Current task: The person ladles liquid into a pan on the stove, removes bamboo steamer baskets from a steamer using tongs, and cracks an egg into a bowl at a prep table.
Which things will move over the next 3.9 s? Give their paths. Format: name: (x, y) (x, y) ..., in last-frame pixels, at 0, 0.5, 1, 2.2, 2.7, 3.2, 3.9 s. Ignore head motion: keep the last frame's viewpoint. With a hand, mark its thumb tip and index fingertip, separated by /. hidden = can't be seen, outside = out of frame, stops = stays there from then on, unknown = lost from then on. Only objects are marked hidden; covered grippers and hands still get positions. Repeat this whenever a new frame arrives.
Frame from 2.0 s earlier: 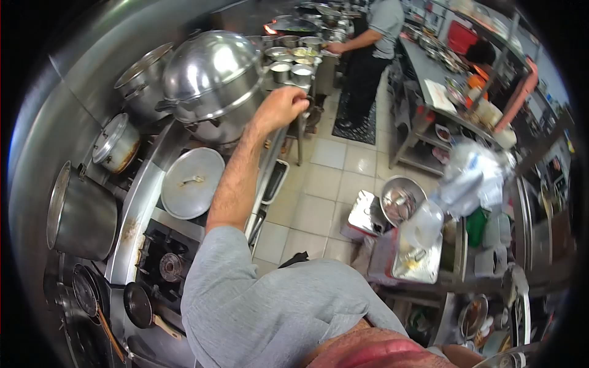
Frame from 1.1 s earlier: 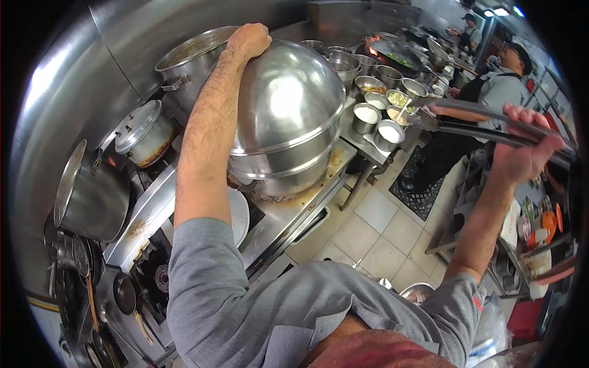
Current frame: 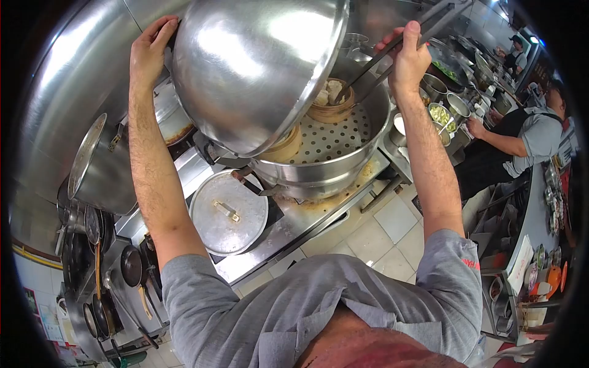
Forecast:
domed steel steamer lid: (258, 69) (246, 67) (241, 47) (314, 112) stops
long metal tongs: (400, 48) (376, 36) (393, 46) (528, 307) (523, 328) (519, 334) hidden
bamboo dumpling basket: (331, 99) (331, 99) (341, 96) (444, 263) (452, 287) (446, 294) outside
left hand: (175, 22)/(174, 18) (161, 27)/(164, 22) (170, 22)/(174, 18) (397, 272)/(434, 284) (415, 279)/(442, 302) (421, 295)/(444, 316) (431, 353)/(450, 364)
right hand: (414, 25)/(395, 34) (368, 15)/(364, 22) (380, 21)/(385, 35) (546, 287)/(536, 292) (539, 314)/(532, 311) (533, 321)/(526, 320) unknown

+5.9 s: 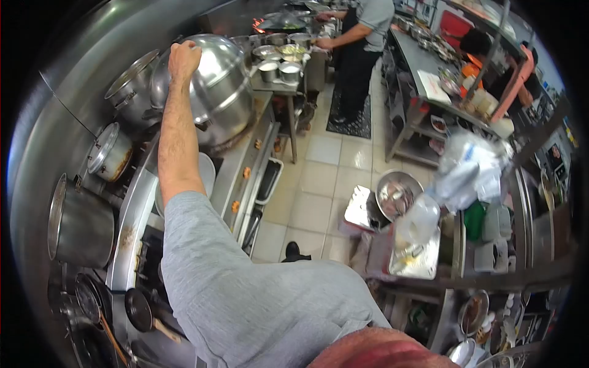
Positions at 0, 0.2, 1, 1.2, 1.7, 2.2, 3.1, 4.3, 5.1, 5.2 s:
domed steel steamer lid: (204, 72) (198, 69) (198, 67) (183, 58) (156, 72) (153, 76) (206, 71) (212, 54) stops
long metal tongs: hidden hidden (307, 0) outside (204, 30) (203, 34) (354, 32) (392, 56) (387, 47) (376, 35)
bamboo dumpling basket: hidden hidden hidden (196, 68) (196, 68) (193, 59) (293, 67) (320, 89) (324, 78) (315, 64)

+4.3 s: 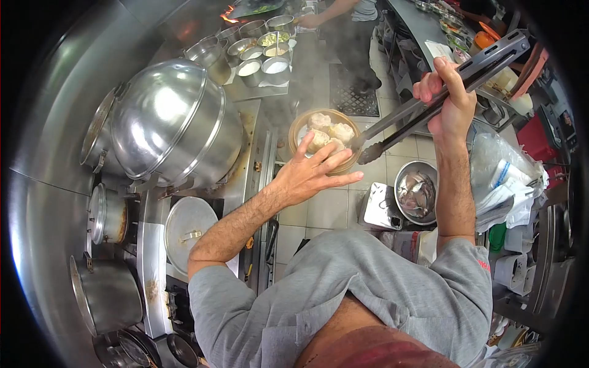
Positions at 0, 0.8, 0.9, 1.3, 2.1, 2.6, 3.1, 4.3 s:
domed steel steamer lid: (160, 120) (160, 120) (160, 120) (140, 111) (131, 106) (173, 99) stops
long metal tongs: (444, 95) (429, 68) (410, 43) outside (182, 27) (516, 203) (459, 366) hidden
bamboo dumpling basket: (325, 140) (328, 113) (310, 93) (207, 40) hidden hidden hidden hidden
left hand: (329, 175)/(358, 178) (157, 87)/(148, 75) (131, 81)/(124, 76) (104, 92)/(102, 93) (84, 105)/(81, 104) (148, 64)/(146, 48) (401, 223)/(412, 205) outside
right hand: (442, 61)/(441, 82) (426, 34)/(423, 40) (404, 6)/(402, 12) outside (185, 2)/(188, 10) (510, 217)/(493, 211) (480, 367)/(471, 358) outside

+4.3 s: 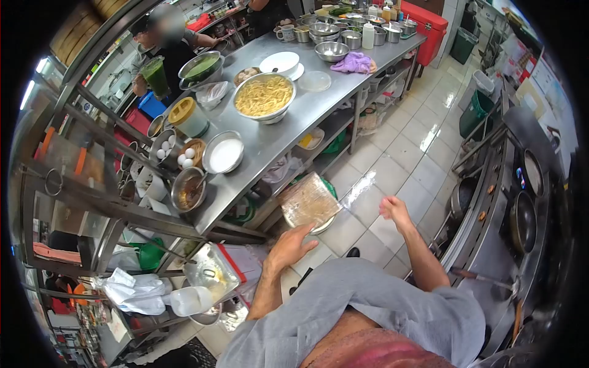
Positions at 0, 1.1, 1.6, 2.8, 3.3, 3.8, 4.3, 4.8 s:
bamboo dumpling basket: (248, 78) (248, 78) (248, 78) (249, 77) (252, 62) (256, 56) (259, 52) (259, 52)
left hand: (316, 243)/(312, 223) (291, 73)/(288, 77) (364, 60)/(355, 53) (246, 74)/(244, 84) (252, 66)/(247, 70) (253, 60)/(252, 58) (258, 57)/(258, 53) (258, 53)/(248, 47)
right hand: (383, 200)/(381, 201) (400, 92)/(399, 95) (374, 64)/(372, 57) (363, 66)/(356, 59) stops

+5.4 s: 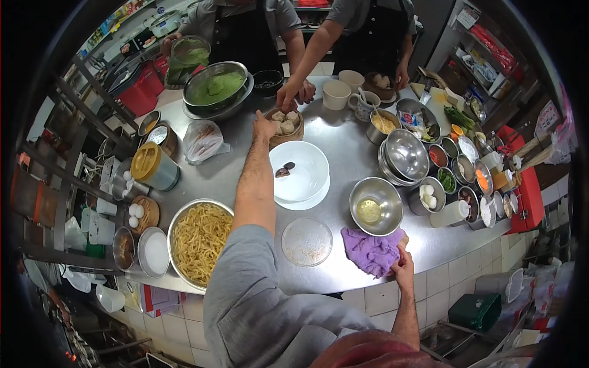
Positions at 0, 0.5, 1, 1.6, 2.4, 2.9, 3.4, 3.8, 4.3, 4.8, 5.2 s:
bamboo dumpling basket: (284, 126) (271, 123) (223, 130) (175, 360) outside (81, 364) hidden hidden hidden hidden hidden
left hand: (272, 122)/(256, 110) (260, 118)/(243, 110) (200, 132)/(186, 115) (157, 357)/(136, 329) outside unknown
right hand: (391, 263)/(397, 246) (392, 263)/(397, 245) (399, 262)/(405, 243) outside outside (87, 360)/(81, 364) unknown

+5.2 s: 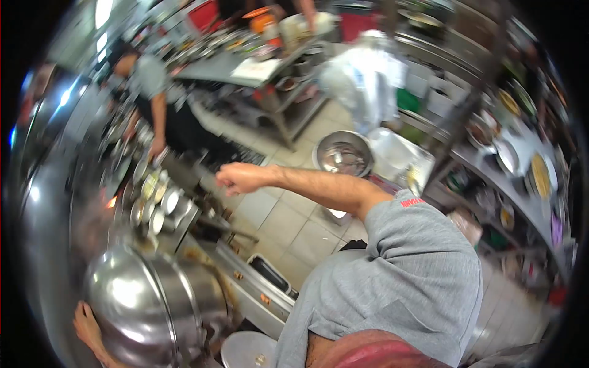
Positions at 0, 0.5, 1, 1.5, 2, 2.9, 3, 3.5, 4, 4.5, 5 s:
domed steel steamer lid: (124, 304) hidden hidden hidden hidden (176, 337) (176, 337) (176, 337) (176, 337) (176, 337) hidden
left hand: (85, 305)/(81, 305) (175, 175)/(161, 154) (501, 206)/(502, 192) (540, 268)/(542, 258) (550, 265)/(552, 255) (563, 225)/(560, 215) (562, 241)/(562, 228) (557, 225)/(554, 218) (566, 200)/(565, 193) (512, 108)/(509, 103) (488, 96)/(486, 95)
right hand: (230, 197)/(223, 187) (449, 209)/(451, 203) (468, 279)/(470, 281) (502, 309)/(502, 309) (549, 266)/(551, 264) (558, 239)/(561, 232) (558, 240)/(560, 232) (560, 240)/(561, 232) (562, 235)/(563, 232) (560, 230)/(562, 229) (559, 235)/(560, 238)

